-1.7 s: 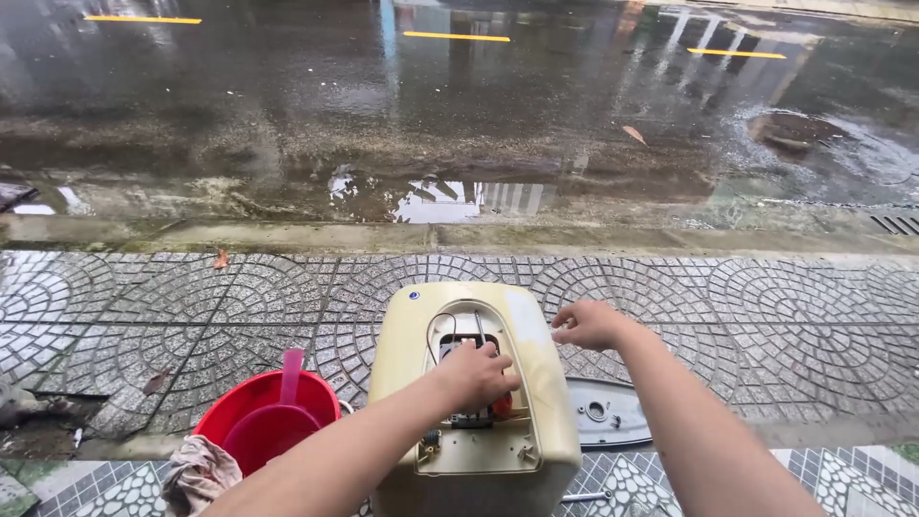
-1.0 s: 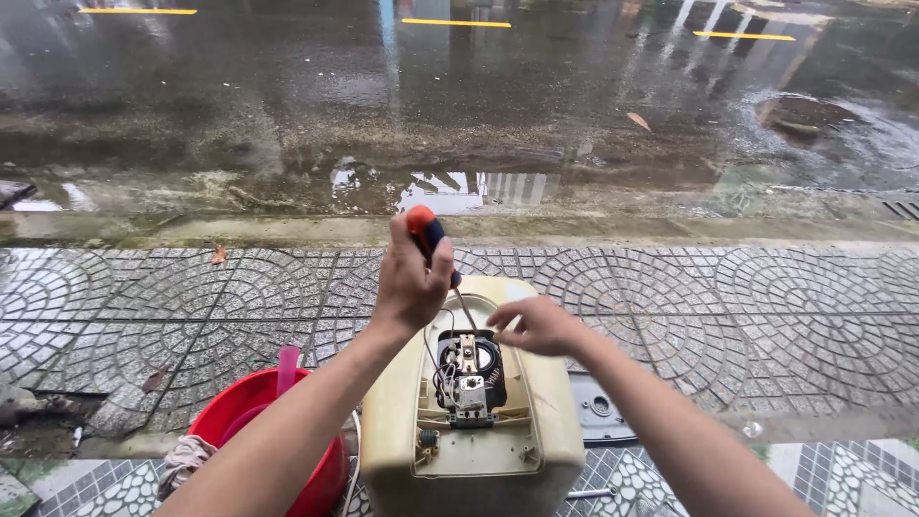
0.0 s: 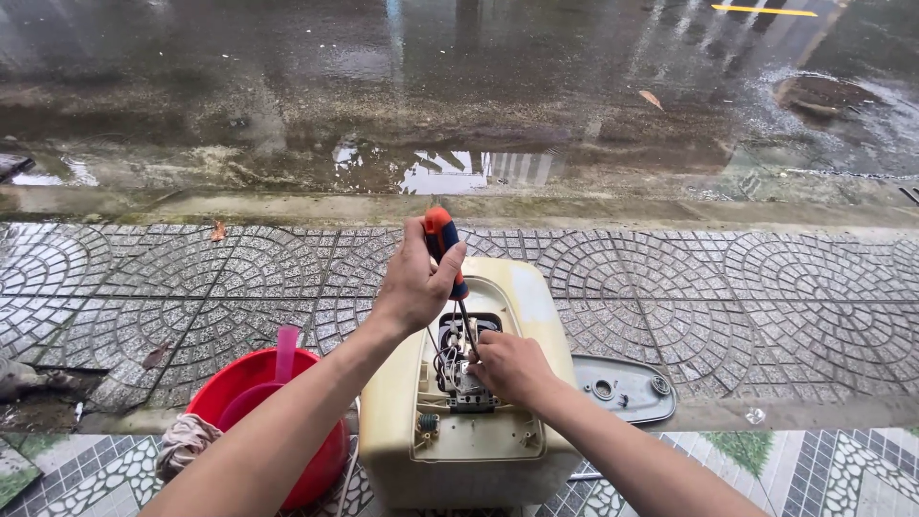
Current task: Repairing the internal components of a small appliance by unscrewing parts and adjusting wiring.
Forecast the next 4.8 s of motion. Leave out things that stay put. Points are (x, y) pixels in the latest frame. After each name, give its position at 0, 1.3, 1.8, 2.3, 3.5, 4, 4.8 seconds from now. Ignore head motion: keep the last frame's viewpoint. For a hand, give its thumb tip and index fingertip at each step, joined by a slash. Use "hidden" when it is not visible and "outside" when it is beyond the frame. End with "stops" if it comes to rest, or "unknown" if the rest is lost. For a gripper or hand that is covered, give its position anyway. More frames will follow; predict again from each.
orange and blue screwdriver: (454, 276) (583, 298) (643, 351) (661, 332) (523, 320) (495, 328) (495, 331)
right hand: (471, 369)/(482, 365) (567, 292)/(571, 285) (631, 357)/(630, 351) (640, 330)/(649, 328) (524, 330)/(503, 303) (485, 350)/(488, 345) (473, 372)/(476, 375)

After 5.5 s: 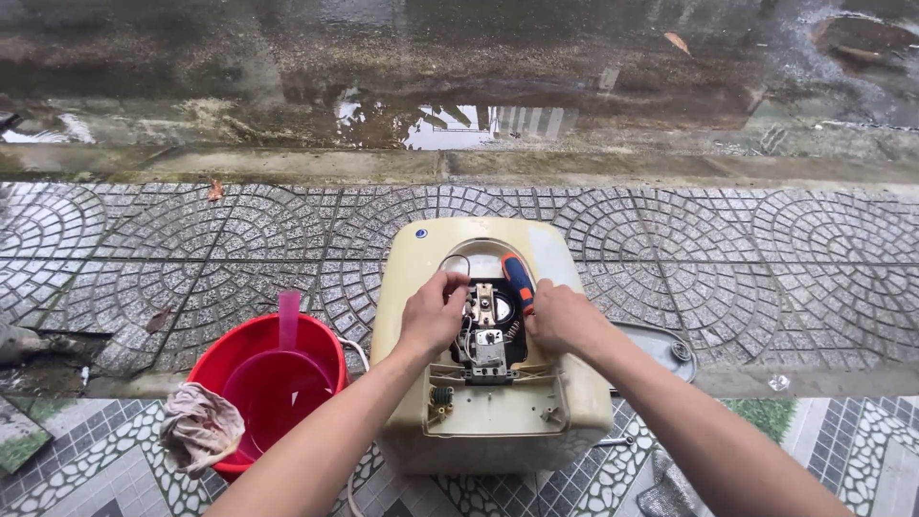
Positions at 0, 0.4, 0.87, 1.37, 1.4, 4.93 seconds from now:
orange and blue screwdriver: (530, 306) (509, 278) (546, 311) (565, 327) (564, 328) (535, 284)
left hand: (460, 289)/(465, 282) (516, 249)/(474, 210) (564, 320)/(576, 264) (550, 336)/(602, 301) (549, 335)/(602, 301) (541, 308)/(562, 252)
right hand: (528, 321)/(545, 306) (513, 310)/(529, 315) (515, 374)/(520, 373) (508, 365)/(522, 363) (508, 364)/(522, 362) (858, 388)/(835, 199)

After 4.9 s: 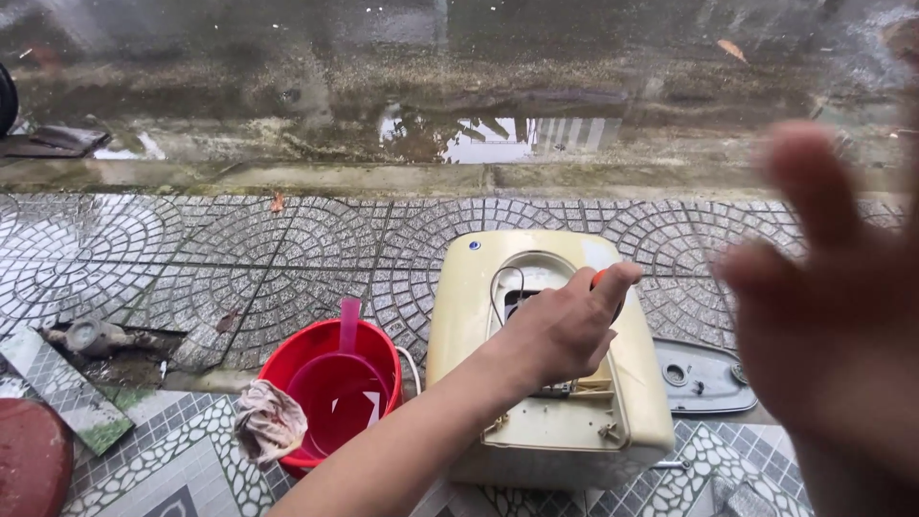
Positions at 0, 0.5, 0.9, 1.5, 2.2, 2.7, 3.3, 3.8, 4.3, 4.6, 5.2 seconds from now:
orange and blue screwdriver: (602, 309) (600, 327) (591, 324) (598, 319) (598, 327) (604, 331) (624, 324) (606, 326) (589, 325) stops
left hand: (608, 333)/(631, 278) (602, 320)/(652, 284) (587, 329)/(628, 276) (601, 335)/(634, 280) (597, 340)/(624, 291) (606, 344)/(619, 292) (638, 345)/(635, 296) (619, 343)/(622, 289) (620, 338)/(609, 289) (614, 335)/(610, 282) (626, 334)/(615, 287)
right hand: outside (643, 306)/(608, 238) (574, 394)/(579, 382) (559, 393)/(575, 385) (564, 394)/(580, 387) (569, 399)/(575, 385) (565, 395)/(564, 382) (564, 400)/(572, 381) (602, 332)/(588, 307) (599, 345)/(599, 270) (597, 344)/(605, 257)

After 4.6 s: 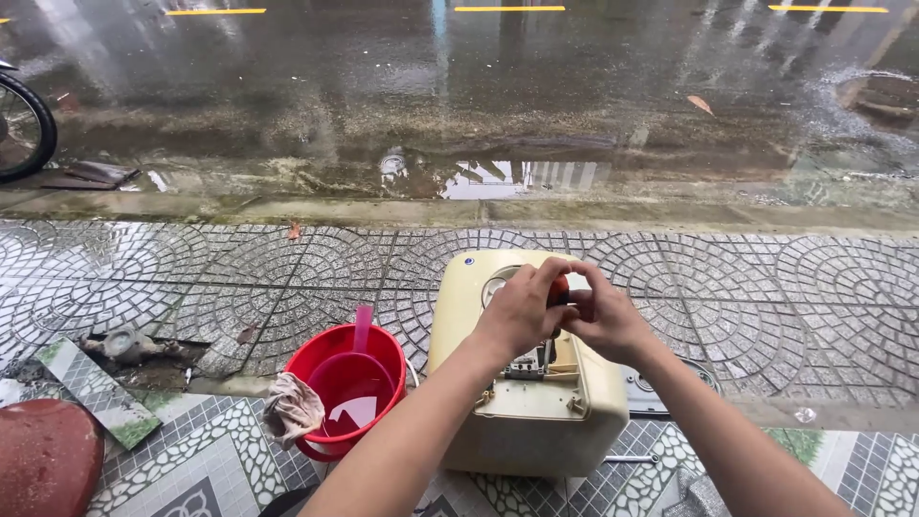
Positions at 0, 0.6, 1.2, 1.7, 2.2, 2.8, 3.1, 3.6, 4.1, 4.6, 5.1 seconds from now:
orange and blue screwdriver: (554, 309) (559, 308) (562, 320) (565, 311) (570, 325) (562, 321) (568, 315) (567, 314) (559, 321) stops
left hand: (571, 311)/(568, 273) (580, 312)/(573, 278) (573, 321)/(592, 270) (573, 313)/(595, 278) (574, 327)/(601, 280) (588, 333)/(590, 282) (579, 324)/(593, 284) (582, 321)/(588, 276) (569, 323)/(593, 281) (560, 316)/(588, 283) (581, 313)/(562, 276)
right hand: (562, 322)/(563, 268) (562, 323)/(567, 258) (554, 344)/(557, 335) (536, 370)/(542, 371) (544, 373)/(548, 370) (544, 374)/(551, 374) (540, 378)/(547, 368) (562, 332)/(575, 306) (560, 332)/(568, 266) (559, 331)/(561, 271) (546, 384)/(555, 376)

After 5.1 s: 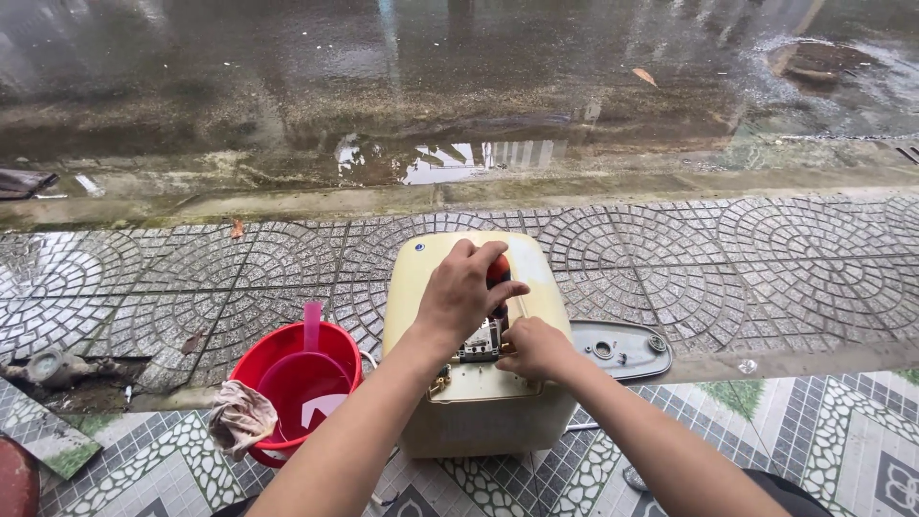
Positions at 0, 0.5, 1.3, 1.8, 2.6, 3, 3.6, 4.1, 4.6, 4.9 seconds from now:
left hand: (525, 289)/(504, 253) (534, 295)/(529, 260) (504, 297)/(523, 257) (505, 303)/(519, 259) (532, 299)/(511, 267) (528, 306)/(531, 270) (511, 305)/(530, 278) (499, 306)/(515, 264) (490, 300)/(502, 262) (487, 308)/(498, 269)

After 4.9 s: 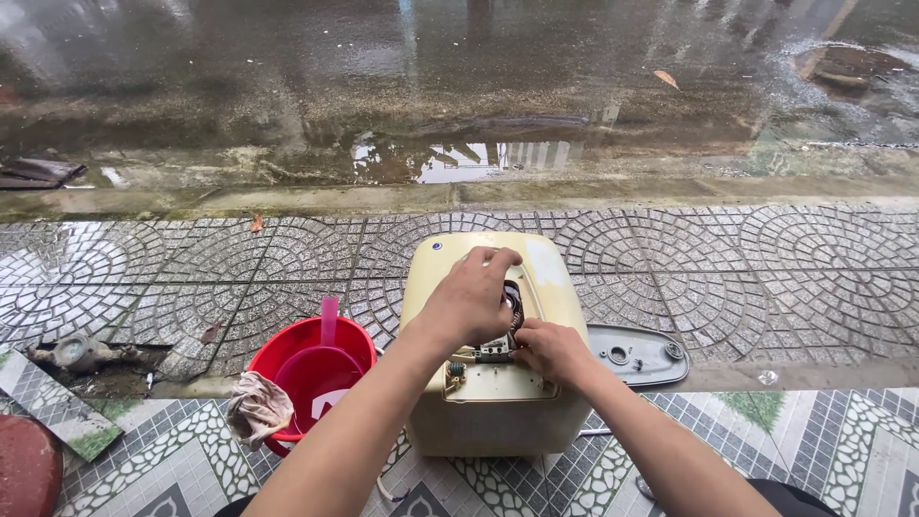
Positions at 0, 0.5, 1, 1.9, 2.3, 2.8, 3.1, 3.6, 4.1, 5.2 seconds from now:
orange and blue screwdriver: (504, 304) (497, 300) (485, 284) (467, 324) (469, 324) (468, 323) (468, 323) (467, 323) (470, 315) (464, 327)
left hand: (505, 306)/(516, 267) (504, 304)/(508, 268) (481, 266)/(495, 238) (489, 316)/(505, 302) (484, 308)/(497, 285) (483, 306)/(497, 284) (482, 306)/(496, 283) (481, 303)/(496, 282) (476, 313)/(490, 289) (466, 326)/(476, 301)
right hand: (515, 354)/(520, 348) (514, 353)/(522, 346) (514, 351)/(520, 344) (518, 351)/(516, 349) (514, 351)/(519, 347) (518, 351)/(518, 349) (519, 351)/(517, 348) (518, 360)/(516, 352) (613, 321)/(621, 319) (680, 160)/(679, 156)

